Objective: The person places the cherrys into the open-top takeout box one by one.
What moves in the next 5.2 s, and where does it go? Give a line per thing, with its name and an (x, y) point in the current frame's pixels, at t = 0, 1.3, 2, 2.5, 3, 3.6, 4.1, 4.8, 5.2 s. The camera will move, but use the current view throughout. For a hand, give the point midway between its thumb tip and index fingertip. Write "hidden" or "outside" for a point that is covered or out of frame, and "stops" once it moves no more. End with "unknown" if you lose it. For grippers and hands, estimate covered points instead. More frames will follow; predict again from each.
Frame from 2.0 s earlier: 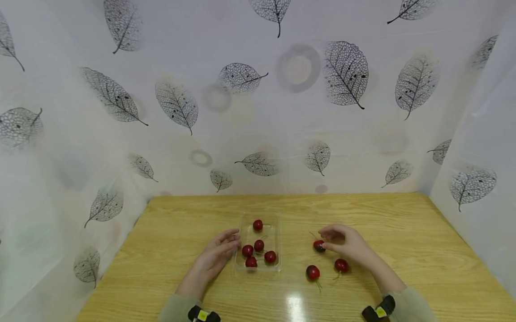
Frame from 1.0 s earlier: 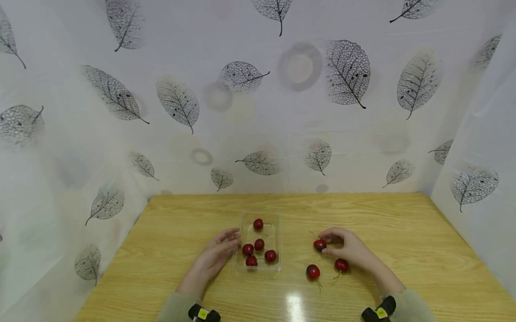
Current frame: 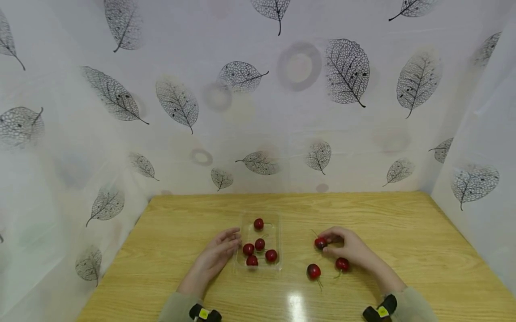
red cherry: (321, 242) (309, 229) (291, 224) (278, 227) (270, 233) (268, 238) (269, 241) stops
right hand: (320, 245) (310, 229) (292, 225) (278, 229) (270, 234) (267, 238) (267, 241) (269, 238) (276, 237)

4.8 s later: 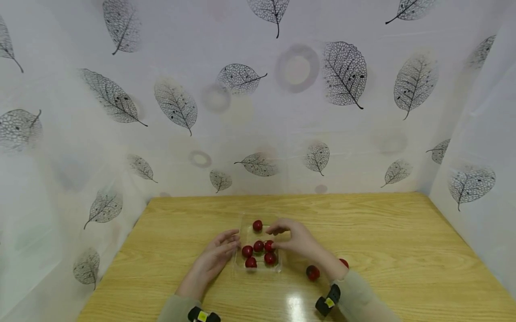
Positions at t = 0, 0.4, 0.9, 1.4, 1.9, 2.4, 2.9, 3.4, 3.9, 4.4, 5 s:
right hand: (268, 240) (275, 238) (287, 240) (300, 240) (310, 242) (319, 247) (328, 250) (334, 254) (338, 260) (340, 265) (339, 266)

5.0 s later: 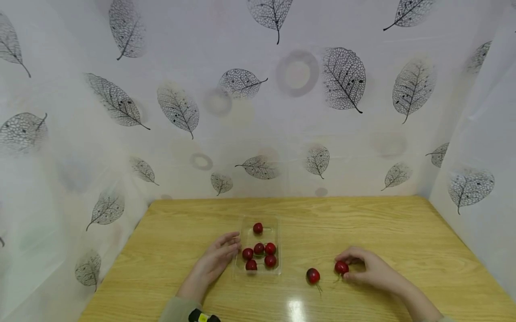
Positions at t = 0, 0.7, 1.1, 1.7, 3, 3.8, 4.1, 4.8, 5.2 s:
red cherry: (341, 267) (341, 262) (338, 254) (323, 242) (289, 229) (273, 234) (269, 233) (264, 240) (263, 241)
right hand: (339, 269) (339, 264) (335, 256) (320, 244) (287, 231) (272, 236) (268, 235) (263, 242) (262, 244)

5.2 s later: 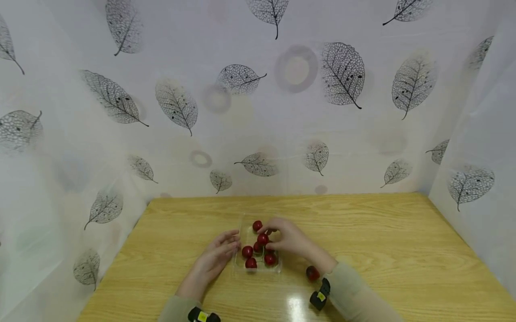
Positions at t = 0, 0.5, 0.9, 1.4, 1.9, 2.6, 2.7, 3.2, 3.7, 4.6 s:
right hand: (262, 241) (262, 238) (263, 234) (270, 232) (282, 233) (296, 240) (298, 241) (304, 247) (308, 253) (309, 263)

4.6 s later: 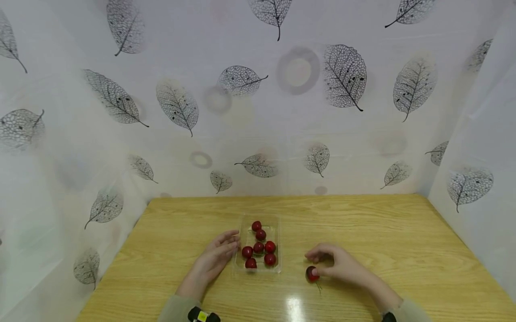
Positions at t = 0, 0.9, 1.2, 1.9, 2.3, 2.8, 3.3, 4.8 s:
red cherry with a dark patch: (312, 274) (311, 274) (311, 273) (311, 267) (310, 261) (306, 250) (298, 239) (268, 226)
right hand: (308, 266) (308, 273) (309, 272) (308, 267) (308, 259) (303, 248) (297, 238) (267, 225)

